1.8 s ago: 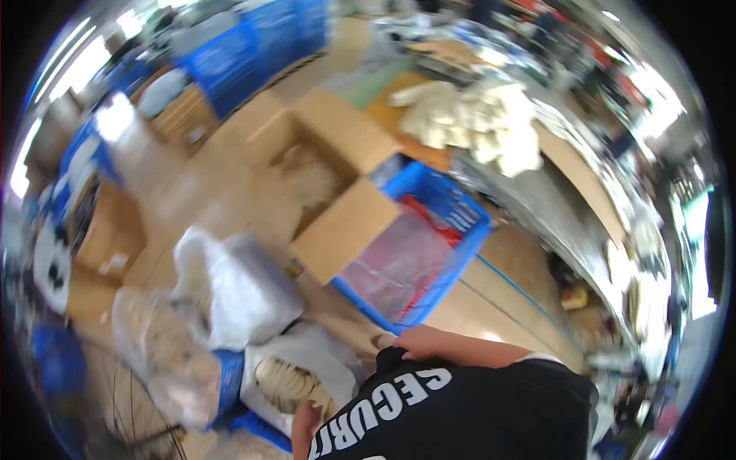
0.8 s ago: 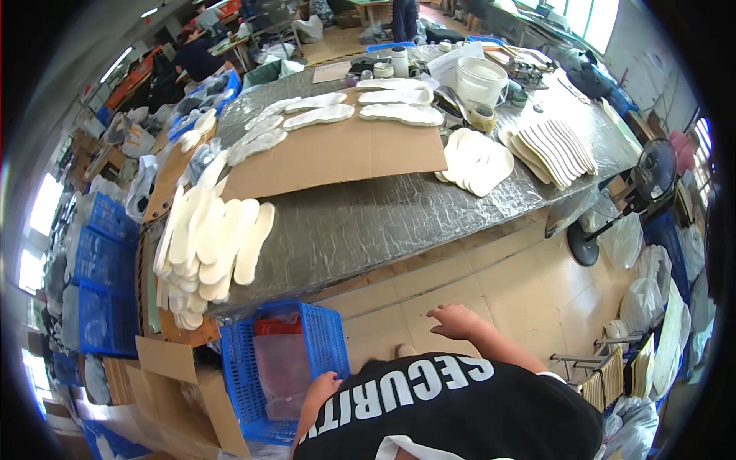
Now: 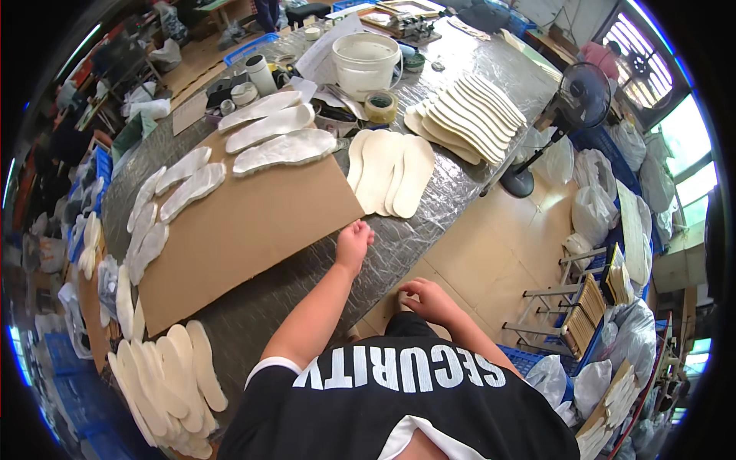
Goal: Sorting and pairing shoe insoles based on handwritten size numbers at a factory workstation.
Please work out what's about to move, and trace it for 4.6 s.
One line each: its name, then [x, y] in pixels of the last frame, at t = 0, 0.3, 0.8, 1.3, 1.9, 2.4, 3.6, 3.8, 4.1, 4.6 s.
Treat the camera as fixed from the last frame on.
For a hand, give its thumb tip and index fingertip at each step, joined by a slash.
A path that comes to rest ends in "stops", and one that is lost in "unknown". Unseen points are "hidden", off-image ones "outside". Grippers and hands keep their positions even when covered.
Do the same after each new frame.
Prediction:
cream felt insole marked 6: [376, 170] [376, 170] [386, 143] [420, 202] [340, 293] [342, 296] [342, 296] [342, 296] [347, 285] [358, 326]
white fleece insole liner: [285, 151] [285, 151] [285, 151] [285, 151] [285, 151] [287, 154] [315, 296] [306, 278] [314, 257] [327, 246]
left hand: [369, 228]/[369, 225] [353, 220]/[354, 223] [353, 224]/[350, 223] [367, 232]/[374, 227] [280, 333]/[281, 332] [303, 201]/[301, 193] [302, 332]/[303, 329] [301, 310]/[301, 306] [339, 306]/[321, 290] [352, 360]/[341, 337]
right hand: [402, 304]/[400, 293] [388, 238]/[387, 225] [389, 165]/[389, 163] [411, 259]/[404, 244] [381, 265]/[380, 259] [342, 141]/[345, 144] [339, 267]/[340, 263] [341, 243]/[342, 240] [355, 228]/[349, 227] [366, 250]/[358, 232]

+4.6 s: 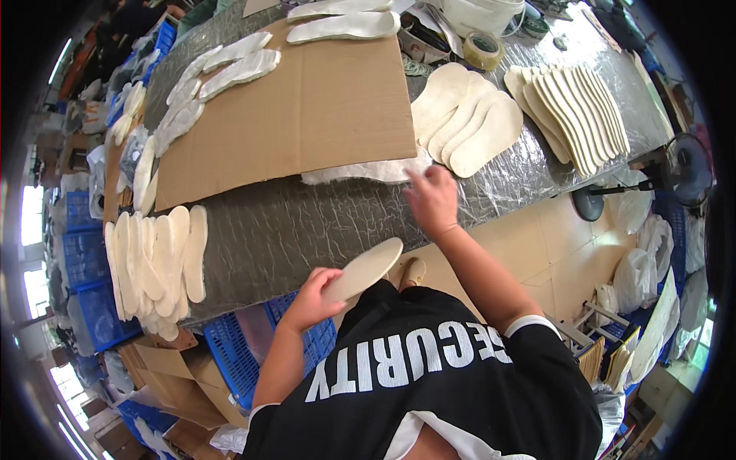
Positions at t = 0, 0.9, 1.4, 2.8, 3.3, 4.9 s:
cream felt insole marked 6: [360, 273] [335, 286] [367, 241] [385, 208] [385, 207] hidden
white fleece insole liner: [366, 171] [366, 171] [374, 205] [401, 218] [404, 215] [350, 182]
left hand: [340, 303]/[341, 274] [314, 303]/[317, 278] [343, 282]/[328, 250] [331, 252]/[332, 221] [331, 251]/[334, 219] unknown
right hand: [406, 193]/[406, 170] [374, 246]/[367, 246] [418, 216]/[414, 205] [411, 226]/[403, 209] [412, 225]/[402, 208] [390, 199]/[369, 186]

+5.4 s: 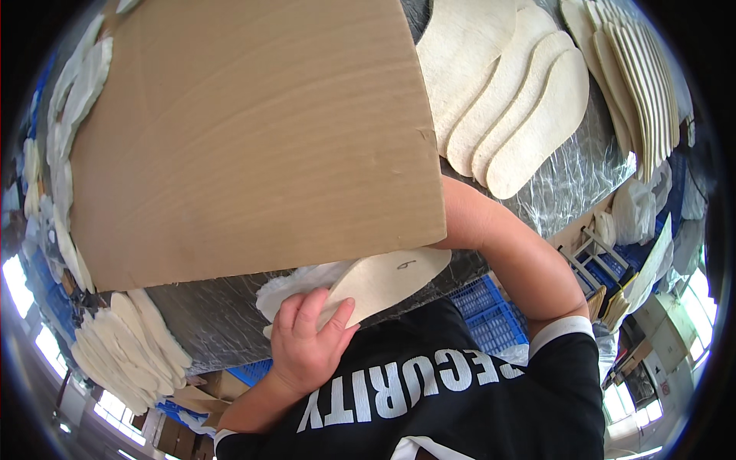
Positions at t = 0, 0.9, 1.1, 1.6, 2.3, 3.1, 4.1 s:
cream felt insole marked 6: [370, 287] [364, 287] [364, 287] [354, 289] [333, 280] [332, 286] [323, 283]
white fleece insole liner: [301, 283] [253, 294] [249, 290] [249, 298] [271, 285] [253, 309] [243, 310]
left hand: [347, 331]/[347, 306] [349, 327]/[348, 296] [349, 326]/[347, 293] [346, 326]/[336, 284] [288, 284]/[276, 272] [291, 285]/[294, 282] [289, 296]/[290, 291]
right hand: [378, 230]/[341, 215] [386, 243]/[357, 220] [389, 244]/[363, 220] [391, 309]/[351, 250] [368, 308]/[324, 245] [346, 296]/[286, 276] [341, 289]/[282, 263]

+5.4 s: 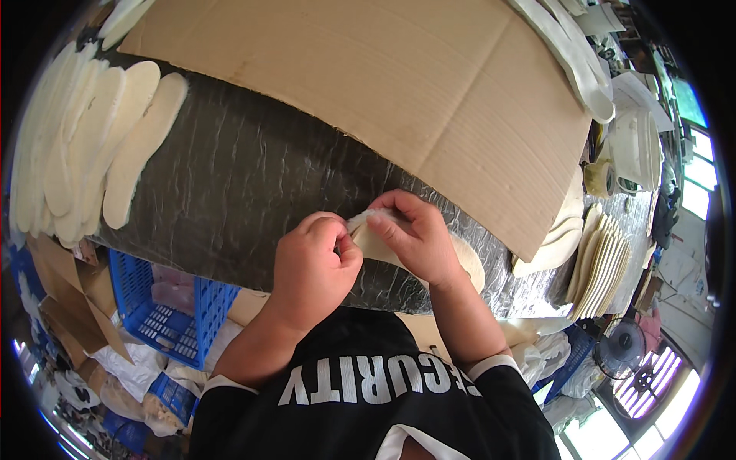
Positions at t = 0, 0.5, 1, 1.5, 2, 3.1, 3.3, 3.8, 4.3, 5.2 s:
cream felt insole marked 6: [408, 251] [406, 253] [405, 258] [417, 280] [412, 283] [409, 280] [401, 287] [392, 288] [392, 288] [421, 321]
white fleece insole liner: [374, 216] [363, 225] [386, 238] [391, 260] [387, 259] [392, 254] [376, 251] [376, 270] [379, 266] [416, 338]
left hand: [340, 243]/[341, 236] [344, 243]/[345, 237] [355, 258]/[355, 240] [357, 267]/[372, 264] [369, 263]/[369, 251] [356, 251]/[352, 246] [350, 255]/[345, 249] [362, 269]/[356, 265] [369, 259]/[361, 266] [375, 308]/[378, 309]
right hand: [370, 222]/[372, 213] [371, 222]/[375, 219] [387, 230]/[385, 215] [380, 253]/[385, 251] [370, 241]/[376, 249] [374, 237]/[379, 234] [365, 271]/[373, 247] [376, 286]/[386, 272] [380, 277]/[391, 267] [397, 255]/[371, 268]

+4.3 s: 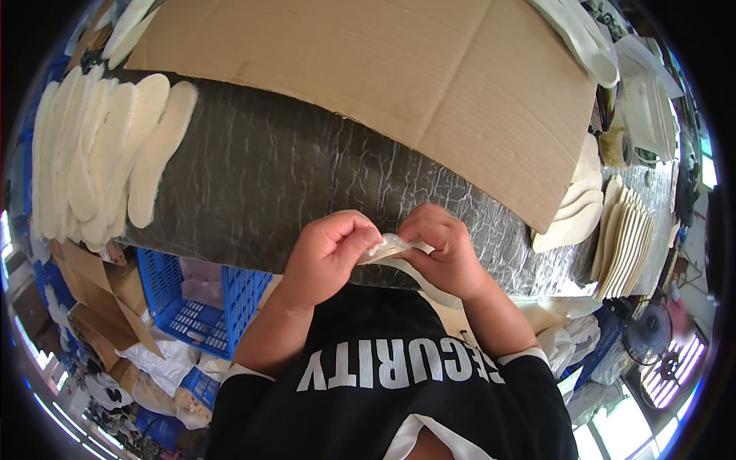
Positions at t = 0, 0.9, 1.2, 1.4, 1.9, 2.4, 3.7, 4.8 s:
cream felt insole marked 6: [405, 264] [433, 296] [429, 328] [418, 314] [382, 293] [369, 279] [327, 234] hidden
white fleece insole liner: [392, 244] [429, 315] [423, 341] [413, 330] [383, 315] [366, 297] [334, 229] [199, 160]
left hand: [379, 237]/[373, 243] [386, 283]/[384, 282] [385, 295]/[393, 299] [351, 277]/[352, 272] [326, 261]/[325, 255] [277, 260]/[274, 253] [325, 250]/[315, 203] [367, 4]/[364, 2]
right hand: [394, 255]/[403, 244] [406, 230]/[382, 245] [396, 261]/[367, 277] [421, 279]/[360, 262] [383, 325]/[387, 301] [416, 308]/[423, 280] [424, 235]/[449, 196] [410, 239]/[433, 219]

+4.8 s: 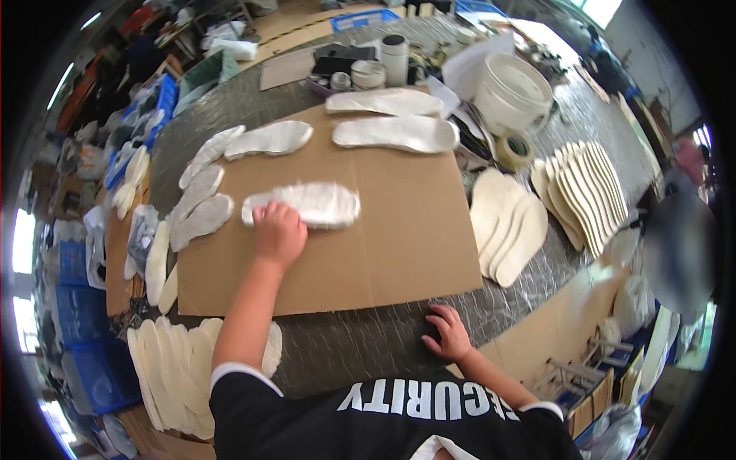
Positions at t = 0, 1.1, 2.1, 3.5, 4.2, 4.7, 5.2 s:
white fleece insole liner: [301, 206] [496, 351] [496, 351] [448, 339] [437, 338] stops
cream felt insole marked 6: [523, 242] [526, 236] [504, 313] [447, 336] stops
left hand: [298, 226]/[296, 226] [469, 278]/[472, 270] [470, 339]/[462, 307] [405, 371]/[399, 332] [403, 366]/[400, 330] stops
right hand: [422, 340]/[427, 318] [500, 261]/[502, 260] [463, 375]/[477, 348] [453, 340]/[444, 321] [438, 369]/[432, 356] [419, 379]/[411, 358] [417, 380]/[407, 359]

